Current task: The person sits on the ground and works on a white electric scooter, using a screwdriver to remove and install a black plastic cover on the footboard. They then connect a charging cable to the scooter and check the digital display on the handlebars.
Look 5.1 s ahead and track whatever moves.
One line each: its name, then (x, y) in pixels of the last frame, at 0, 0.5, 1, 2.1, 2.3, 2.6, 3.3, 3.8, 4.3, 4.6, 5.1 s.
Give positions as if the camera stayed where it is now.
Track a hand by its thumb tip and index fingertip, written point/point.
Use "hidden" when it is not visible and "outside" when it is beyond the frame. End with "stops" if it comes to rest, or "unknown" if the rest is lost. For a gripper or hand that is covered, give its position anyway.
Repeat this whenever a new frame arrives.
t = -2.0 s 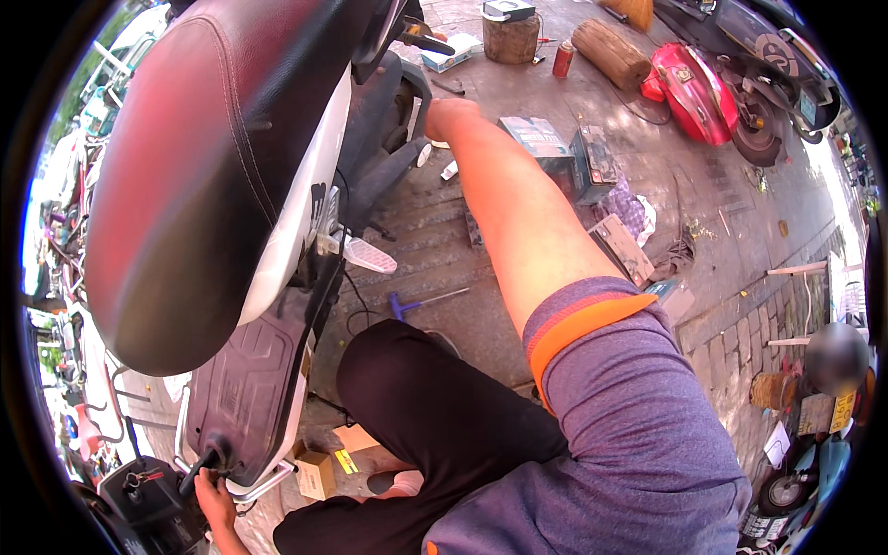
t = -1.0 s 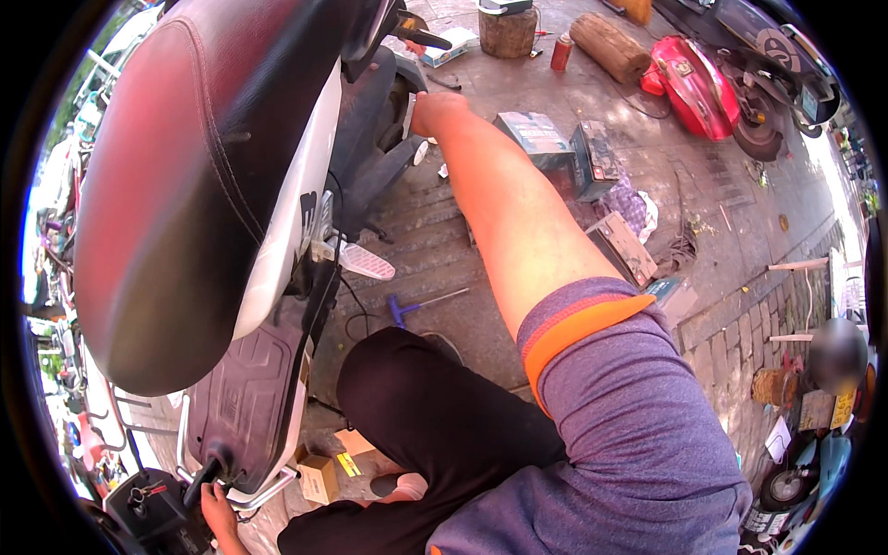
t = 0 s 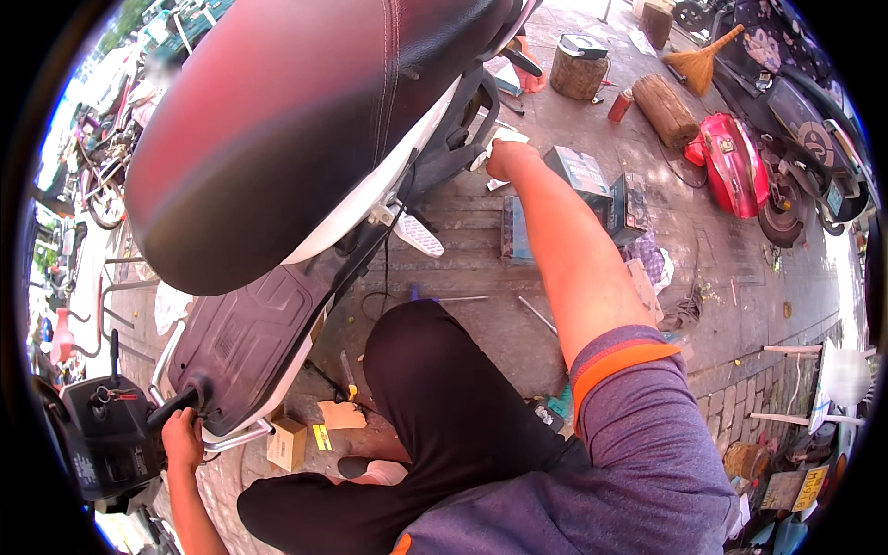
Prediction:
black-handled screwdriver: hidden (196, 438) (264, 421) hidden hidden hidden hidden (190, 357) (167, 372) stops
small black screw: hidden hidden hidden (186, 360) (189, 365) (188, 363) (179, 377) stops
left hand: (198, 423)/(192, 421) (208, 425)/(205, 428) (254, 416)/(255, 421) (292, 424)/(287, 417) (290, 429)/(286, 421) (293, 425)/(289, 416) (261, 403)/(258, 399) (225, 381)/(217, 374) (266, 387)/(238, 368) stops
right hand: (494, 164)/(497, 150) (564, 92)/(572, 94) (628, 53)/(619, 41) (189, 352)/(192, 348) (192, 356)/(193, 351) (194, 357)/(194, 351) (202, 362)/(193, 355) (203, 369)/(179, 351) (167, 372)/(153, 361) stops

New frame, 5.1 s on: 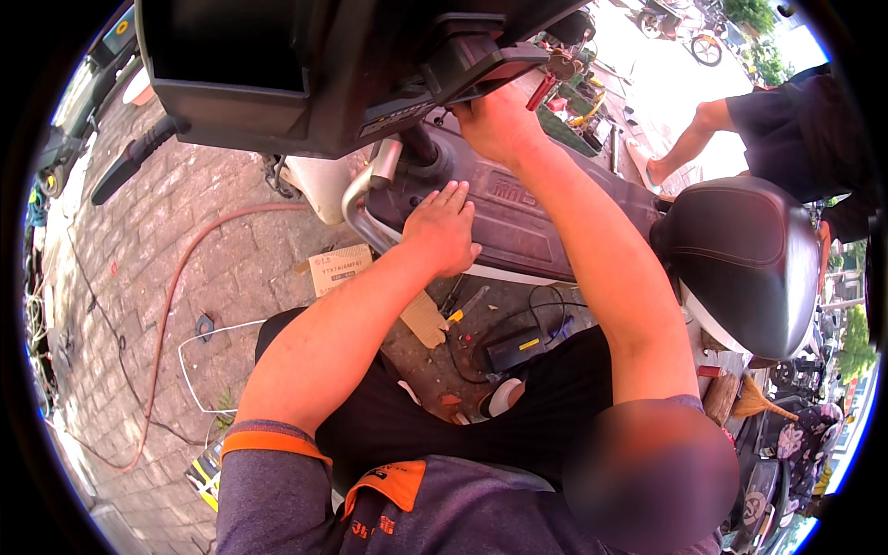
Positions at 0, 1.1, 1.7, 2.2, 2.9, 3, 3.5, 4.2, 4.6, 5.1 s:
black-handled screwdriver: (450, 110) (441, 114) (454, 106) (452, 107) (448, 109) (452, 107) (449, 109) (445, 104) (474, 105) (632, 414)
right hand: (454, 100)/(461, 78) (428, 85)/(431, 67) (430, 78)/(437, 64) (429, 78)/(440, 67) (431, 80)/(447, 74) (432, 80)/(447, 73) (434, 83)/(453, 80) (440, 102)/(444, 78) (481, 106)/(488, 97) (627, 414)/(630, 410)

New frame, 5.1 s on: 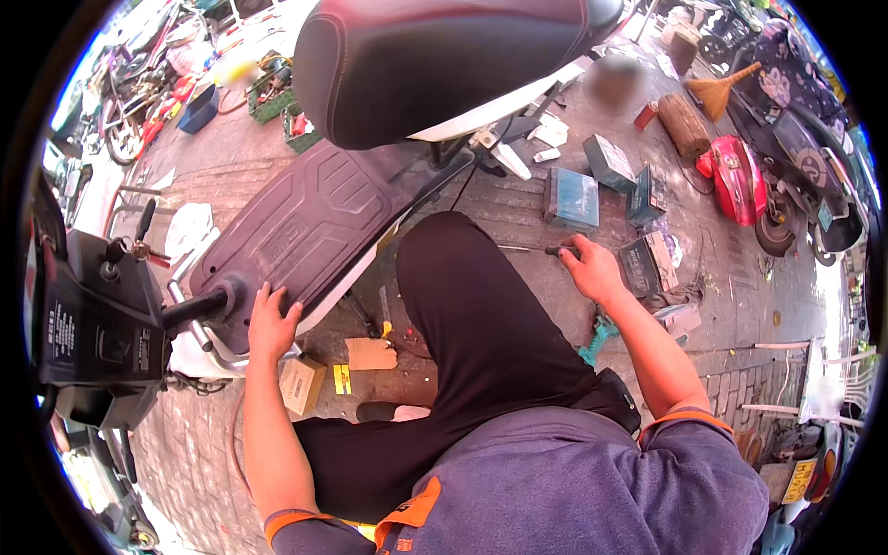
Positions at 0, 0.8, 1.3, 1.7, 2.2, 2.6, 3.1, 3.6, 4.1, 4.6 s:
black-handled screwdriver: (555, 251) (574, 301) (574, 301) (574, 301) (574, 301) hidden hidden hidden hidden hidden
black battery charger with cable: hidden hidden hidden hidden hidden (447, 285) (432, 285) (416, 306) (295, 262) (140, 249)
left hand: (295, 307)/(279, 291) (225, 371)/(239, 375) (243, 365)/(254, 371) (249, 362)/(258, 368) (263, 363)/(268, 369) (308, 350)/(304, 349) (467, 322)/(432, 284) (437, 312)/(418, 290) (241, 362)/(294, 251) (174, 313)/(84, 264)
right hand: (558, 252)/(563, 244) (484, 80)/(474, 72) (495, 105)/(481, 92) (487, 103)/(471, 91) (500, 111)/(490, 105) (559, 138)/(556, 138) (491, 231)/(486, 211) (433, 203)/(439, 195) (362, 205)/(333, 212) (398, 394)/(393, 414)

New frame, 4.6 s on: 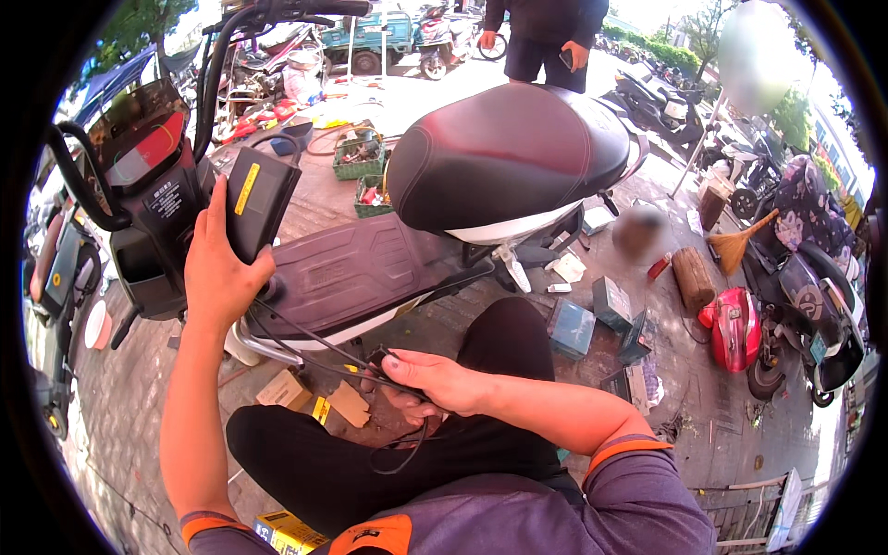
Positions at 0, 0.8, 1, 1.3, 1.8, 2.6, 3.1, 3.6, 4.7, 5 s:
black battery charger with cable: (258, 201) (310, 251) (347, 278) (300, 256) (294, 259) (304, 260) stops
left hand: (260, 251)/(222, 178) (304, 305)/(273, 249) (332, 320)/(310, 265) (319, 282)/(281, 260) (311, 281)/(278, 273) (280, 301)/(274, 290) (254, 286)/(251, 280) (297, 338)/(291, 338) (351, 421)/(341, 414) (346, 419)/(337, 414)
right hand: (381, 370)/(368, 394) (383, 324)/(387, 320) (372, 305)/(375, 291) (344, 229)/(351, 223) (326, 242)/(334, 237) (353, 273)/(351, 238) (408, 325)/(406, 315) (421, 350)/(419, 337) (424, 404)/(415, 391) (416, 394)/(412, 392)

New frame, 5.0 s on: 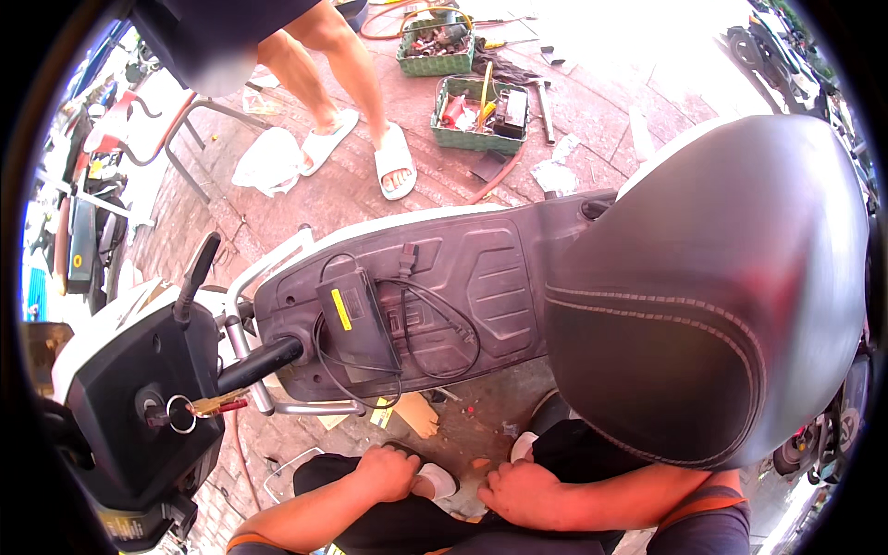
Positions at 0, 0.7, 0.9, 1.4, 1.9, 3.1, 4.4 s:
left hand: (419, 479)/(407, 467) outside outside unknown
right hand: (504, 500)/(500, 487) outside outside/(385, 533) (232, 404)/(251, 378) unknown

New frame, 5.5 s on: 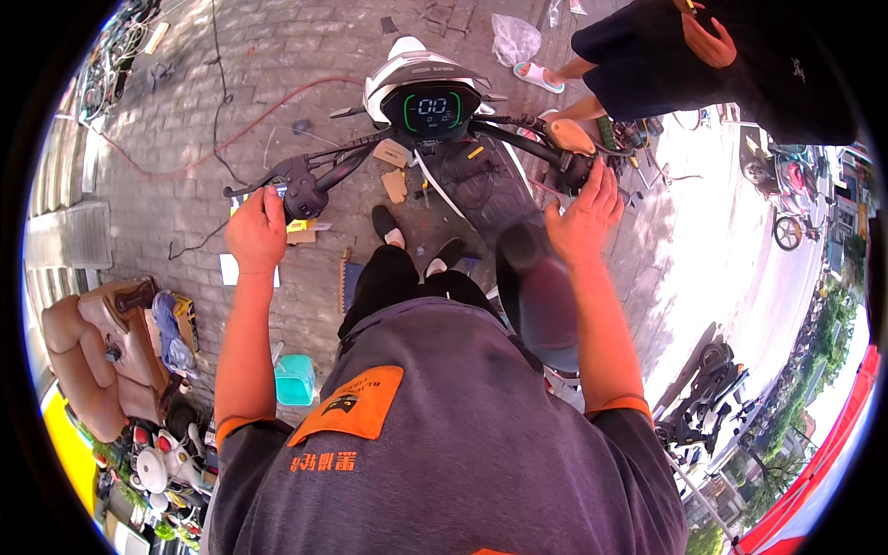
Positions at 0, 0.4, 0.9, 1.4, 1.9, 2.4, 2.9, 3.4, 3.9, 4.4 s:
white electric scooter: (499, 201) (501, 206) (498, 208) (499, 206) (517, 213) (481, 203) (503, 201) (503, 201) (503, 201) (474, 193)
left hand: (272, 188)/(270, 201) (262, 181)/(261, 190) (258, 181)/(256, 188) (259, 182)/(257, 194) (259, 201)/(260, 216) (277, 211)/(277, 223) (386, 9)/outside (324, 25)/(329, 9) (215, 294)/(218, 299) (183, 252)/(188, 255)
right hand: (557, 200)/(602, 159) (559, 202)/(597, 158) (561, 205)/(597, 159) (560, 206)/(595, 159) (470, 189)/(471, 177) (473, 142)/(475, 140) (464, 201)/(474, 188) (503, 289)/(506, 285) (396, 235)/(395, 218) (317, 218)/(319, 217)

